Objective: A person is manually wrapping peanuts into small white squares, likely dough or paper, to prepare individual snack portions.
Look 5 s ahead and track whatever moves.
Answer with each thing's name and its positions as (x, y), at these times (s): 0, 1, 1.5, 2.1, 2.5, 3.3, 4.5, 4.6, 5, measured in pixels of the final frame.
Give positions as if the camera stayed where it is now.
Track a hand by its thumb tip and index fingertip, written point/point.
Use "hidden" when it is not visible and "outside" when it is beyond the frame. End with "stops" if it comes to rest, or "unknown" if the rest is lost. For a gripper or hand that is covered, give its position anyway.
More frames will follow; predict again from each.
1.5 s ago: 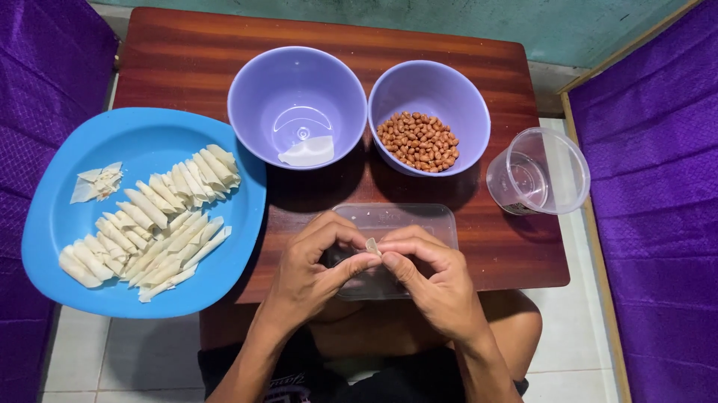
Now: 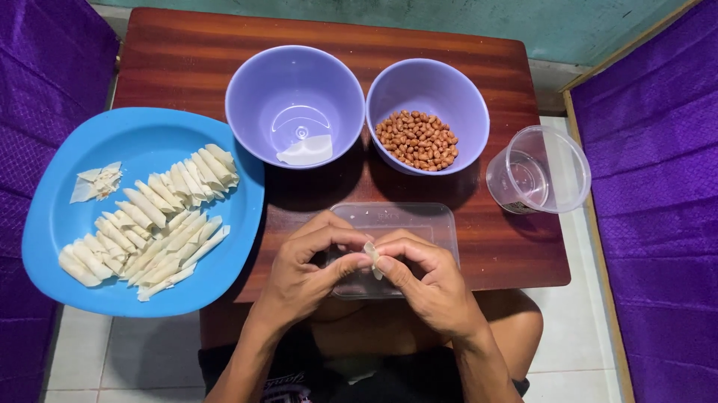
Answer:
small rolled white wrapper: (374, 260) (370, 254) (366, 263) (367, 274) (366, 269) (163, 265) hidden hidden hidden
left hand: (367, 264)/(370, 246) (364, 264)/(369, 252) (365, 275)/(358, 269) (381, 301)/(359, 273) (369, 281)/(375, 268) (118, 273)/(112, 255) (176, 256)/(174, 244) (202, 251)/(205, 239) (245, 251)/(251, 236)
right hand: (377, 262)/(363, 263) (381, 260)/(380, 258) (376, 277)/(363, 264) (372, 283)/(366, 282) (373, 280)/(365, 274) (201, 272)/(172, 260) (254, 186)/(230, 148) (278, 183)/(263, 150) (291, 199)/(281, 182)

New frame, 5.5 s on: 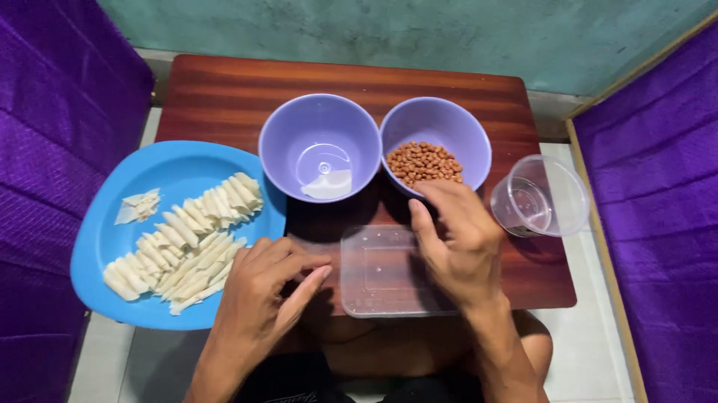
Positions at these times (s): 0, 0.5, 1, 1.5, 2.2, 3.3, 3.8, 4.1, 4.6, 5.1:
purple bowl of peanuts: (435, 148) (451, 209) (417, 263) (419, 270) (417, 270) (417, 271) (413, 270) stops
left hand: (326, 276)/(329, 264) (360, 304)/(366, 287) (429, 284)/(432, 251) (435, 280)/(441, 258) (363, 271)/(369, 305) (364, 275)/(365, 302) (369, 274)/(364, 304) (359, 271)/(363, 306) (362, 271)/(366, 306) (369, 271)/(366, 306)
right hand: (416, 207)/(420, 184) (477, 290)/(465, 263) (464, 344)/(452, 318) (493, 347)/(471, 313) (397, 264)/(394, 260) (405, 313)/(393, 267) (434, 266)/(415, 240) (396, 280)/(401, 271) (388, 284)/(381, 272) (429, 274)/(423, 265)

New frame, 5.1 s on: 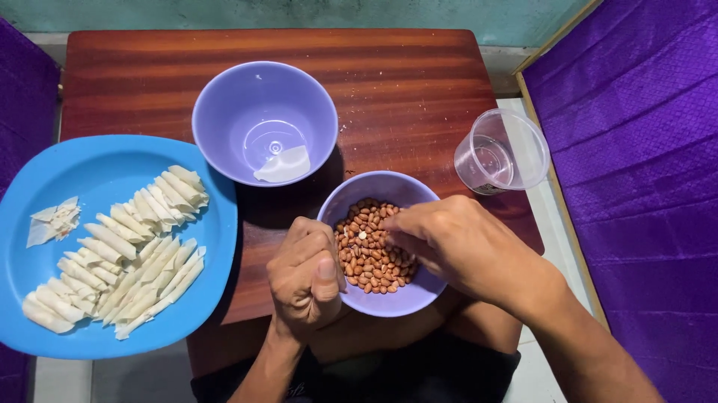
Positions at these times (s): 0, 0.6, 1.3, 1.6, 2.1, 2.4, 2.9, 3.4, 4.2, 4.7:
left hand: (336, 257)/(338, 293) (338, 257)/(341, 293) (341, 258)/(342, 289) (422, 281)/(423, 265) (385, 240)/(390, 237) (416, 281)/(410, 238) (391, 237)/(381, 239) (400, 260)/(403, 243) (410, 220)/(410, 224) (347, 219)/(354, 198)
right hand: (401, 248)/(394, 239) (394, 239)/(390, 232) (441, 231)/(451, 184) (444, 243)/(440, 203) (448, 245)/(442, 210) (448, 245)/(444, 209) (446, 243)/(436, 204) (446, 241)/(437, 204) (444, 242)/(436, 203) (447, 240)/(445, 206)

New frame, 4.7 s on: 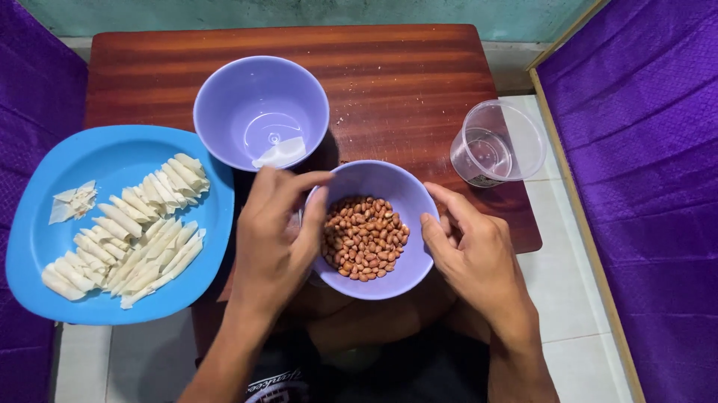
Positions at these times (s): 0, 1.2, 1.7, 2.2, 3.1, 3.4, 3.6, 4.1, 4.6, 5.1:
purple bowl of peanuts: (371, 229) (367, 229) (365, 229) (364, 228) (370, 228) (368, 230) (372, 229) (382, 209) (385, 114) (383, 112)
larger purple plastic bowl: (261, 114) (261, 114) (261, 114) (261, 114) (261, 114) (261, 114) (261, 114) (261, 114) (261, 114) (268, 145)
left hand: (324, 196)/(330, 177) (306, 225)/(313, 187) (306, 225)/(310, 192) (305, 225)/(310, 190) (384, 255)/(385, 204) (377, 233)/(375, 219) (377, 230)/(392, 196) (333, 159)/(345, 145) (264, 187)/(256, 158) (259, 230)/(267, 209)
right hand: (427, 222)/(427, 189) (373, 262)/(348, 216) (386, 237)/(358, 203) (382, 261)/(363, 242) (425, 225)/(440, 175) (425, 230)/(423, 187) (427, 227)/(425, 185) (439, 223)/(434, 174) (426, 157)/(452, 99) (390, 146)/(399, 118)

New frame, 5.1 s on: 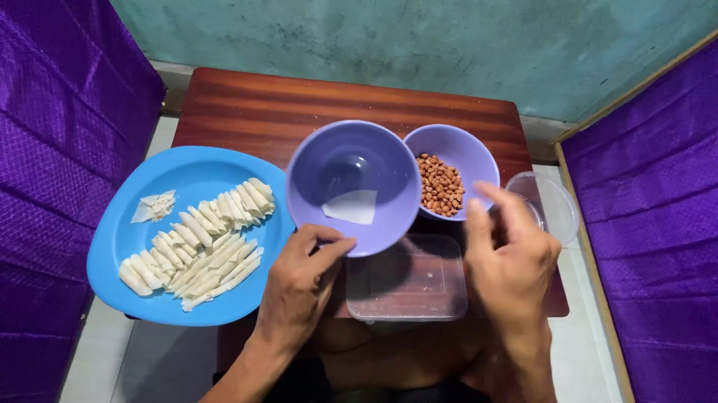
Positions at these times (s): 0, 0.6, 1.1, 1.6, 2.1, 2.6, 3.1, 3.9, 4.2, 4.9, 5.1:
larger purple plastic bowl: (353, 188) (387, 222) (383, 221) (383, 228) (352, 200) (344, 161) stops
flat white wrapper sheet: (351, 206) (351, 206) (348, 241) (374, 224) (403, 205) (443, 252) (410, 295) (416, 267) (416, 265) (418, 262) (409, 263)
left hand: (342, 261)/(354, 244) (357, 294)/(377, 279) (357, 291)/(371, 281) (351, 290)/(359, 286) (337, 269)/(349, 257) (349, 213)/(360, 199) (414, 267)/(416, 236) (407, 269)/(408, 252) (399, 251)/(403, 260) (400, 265)/(405, 263) (404, 271)/(405, 243)
right hand: (473, 208)/(482, 185) (379, 244)/(386, 225) (357, 249)/(364, 230) (342, 251)/(348, 254) (424, 205)/(415, 202) (472, 251)/(463, 247) (419, 275)/(408, 271) (416, 275)/(409, 267) (428, 266)/(415, 260) (432, 275)/(420, 268) (425, 274)/(424, 261)

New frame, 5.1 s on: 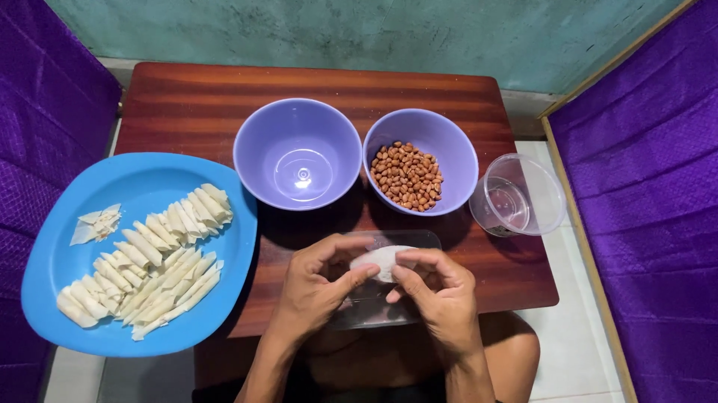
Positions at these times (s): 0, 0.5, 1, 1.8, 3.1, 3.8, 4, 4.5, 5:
flat white wrapper sheet: (381, 263) (396, 261) (383, 271) (395, 275) (397, 266) (396, 267) (395, 269) (386, 277) (375, 272)
left hand: (373, 275)/(373, 245) (371, 266)/(374, 244) (381, 278)/(382, 239) (378, 276)/(384, 263) (365, 257)/(369, 248) (369, 262)/(374, 253) (374, 267)/(373, 234) (378, 275)/(385, 265) (359, 257)/(363, 258)
right hand: (398, 275)/(397, 261) (399, 269)/(411, 233) (394, 276)/(395, 266) (397, 276)/(401, 264) (412, 268)/(418, 259) (408, 270)/(413, 260) (406, 271)/(410, 261) (393, 274)/(391, 263) (395, 273)/(395, 261)

